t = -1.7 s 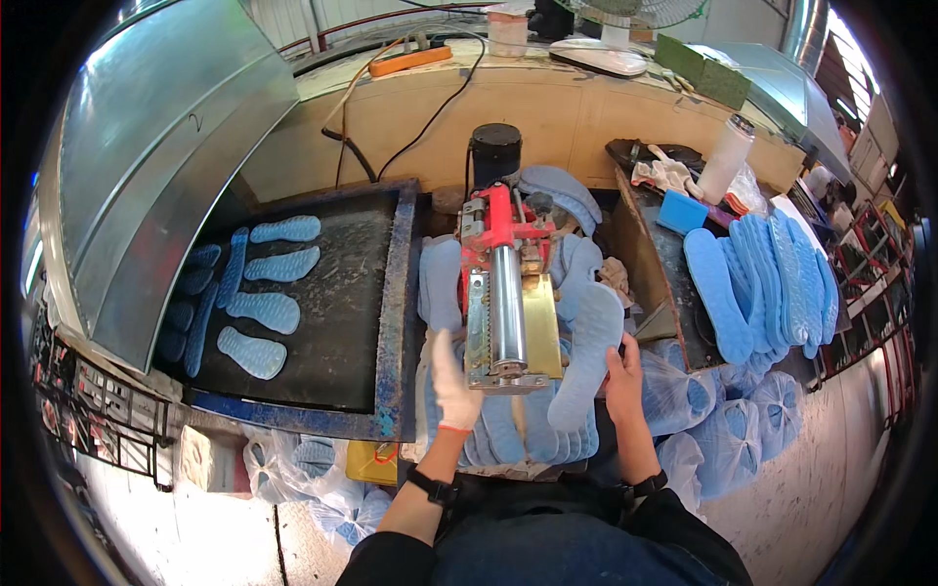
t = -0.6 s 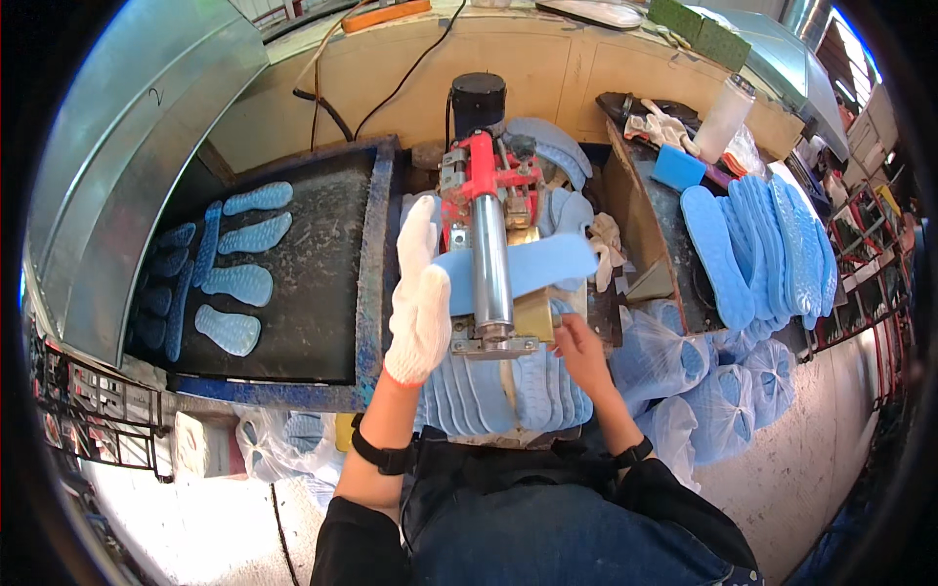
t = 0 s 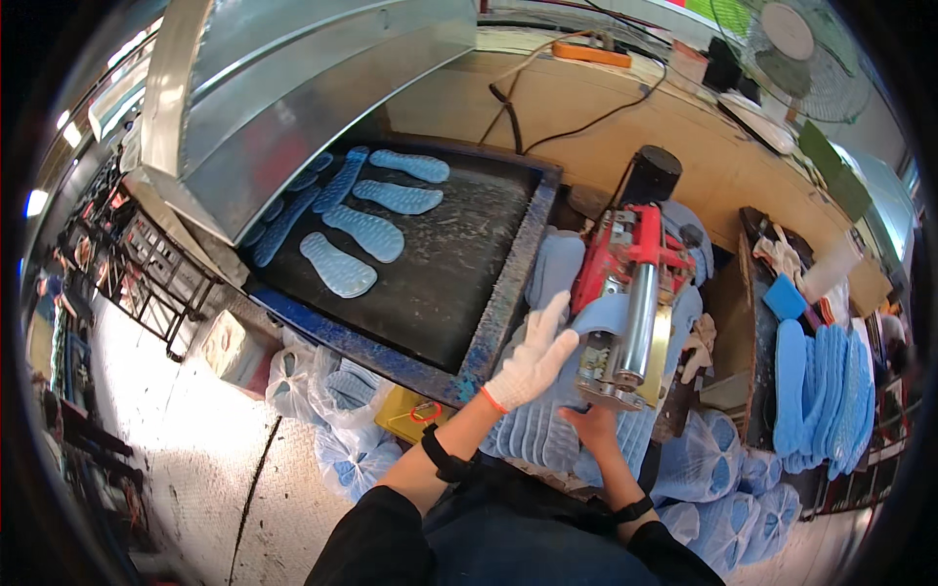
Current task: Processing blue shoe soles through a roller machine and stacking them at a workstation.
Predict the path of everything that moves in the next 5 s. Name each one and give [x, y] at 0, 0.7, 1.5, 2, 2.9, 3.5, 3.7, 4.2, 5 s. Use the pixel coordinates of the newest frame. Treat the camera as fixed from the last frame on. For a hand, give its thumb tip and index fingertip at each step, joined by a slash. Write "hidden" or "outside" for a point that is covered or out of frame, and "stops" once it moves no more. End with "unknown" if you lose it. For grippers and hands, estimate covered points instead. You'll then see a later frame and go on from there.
blue shoe sole: [601, 315] [539, 365] [422, 290] stops
blue shoe sole: hidden [605, 442] [660, 384] [655, 337] [602, 331] [501, 294] [485, 266] [444, 250] [444, 250]
blue shoe sole: hidden hidden hidden hidden hidden hidden hidden [594, 443] [657, 335]
left hand: [567, 338]/[560, 297] [500, 326]/[526, 324] [404, 305]/[386, 292] [540, 304]/[528, 265] [576, 334]/[572, 294] [456, 266]/[495, 272] [449, 229]/[474, 245] [438, 238]/[426, 234] [518, 345]/[524, 322]
right hand: [559, 413]/[576, 397] [611, 409]/[610, 401] [653, 400]/[660, 381] [685, 377]/[680, 349] [608, 424]/[635, 394] [611, 420]/[633, 401] [613, 423]/[634, 404] [610, 421]/[628, 394] [683, 370]/[688, 347]

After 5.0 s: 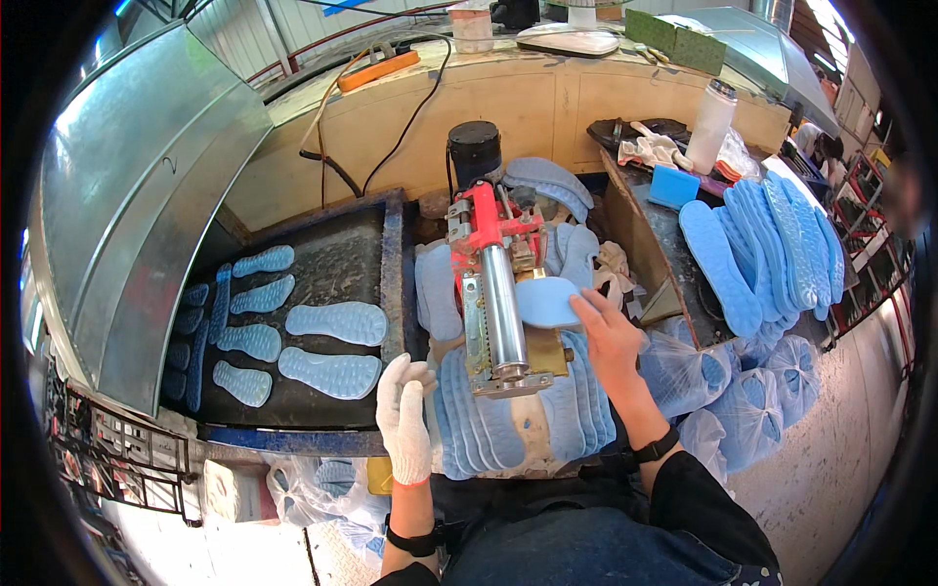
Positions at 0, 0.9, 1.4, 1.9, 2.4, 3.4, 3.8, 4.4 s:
blue shoe sole: [544, 302] [514, 309] [453, 390] [343, 286] [344, 279] [322, 286] stops
blue shoe sole: hidden hidden hidden [501, 394] [506, 401] [553, 426] [447, 321] [448, 401]
left hand: [408, 385]/[407, 359] [448, 325]/[431, 285] [433, 372]/[445, 348] [294, 280]/[323, 265] [304, 252]/[310, 275] [479, 396]/[472, 379] [445, 342]/[437, 293] [439, 388]/[449, 339]
right hand: [593, 317]/[580, 296] [543, 387]/[546, 381] [539, 391]/[537, 382] [500, 413]/[513, 372] [507, 419]/[514, 387] [543, 401]/[531, 381] [548, 381]/[546, 375] [553, 371]/[547, 374]

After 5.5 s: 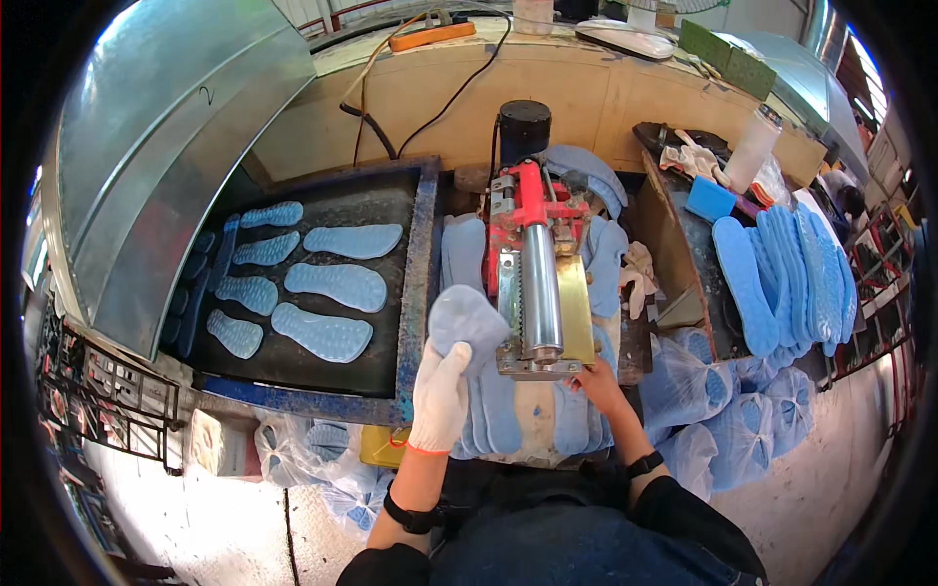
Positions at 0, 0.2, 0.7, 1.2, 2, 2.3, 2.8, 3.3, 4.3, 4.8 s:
blue shoe sole: [467, 331] [459, 341] [487, 320] [485, 320] [461, 408] [490, 424] [627, 356] [589, 287] [516, 301] [452, 367]
left hand: [470, 353]/[468, 320] [478, 363]/[470, 334] [477, 336]/[472, 314] [469, 319]/[478, 301] [421, 383]/[435, 352] [462, 406]/[470, 376] [448, 424]/[441, 351] [439, 391]/[443, 345] [472, 317]/[480, 286] [410, 327]/[448, 315]
right hand: [569, 363]/[564, 367] [567, 364]/[562, 366] [567, 363]/[564, 368] [568, 364]/[563, 365] [493, 419]/[468, 412] [511, 461]/[467, 429] [642, 389]/[626, 350] [627, 311]/[627, 276] [568, 386]/[578, 359] [570, 384]/[583, 356]

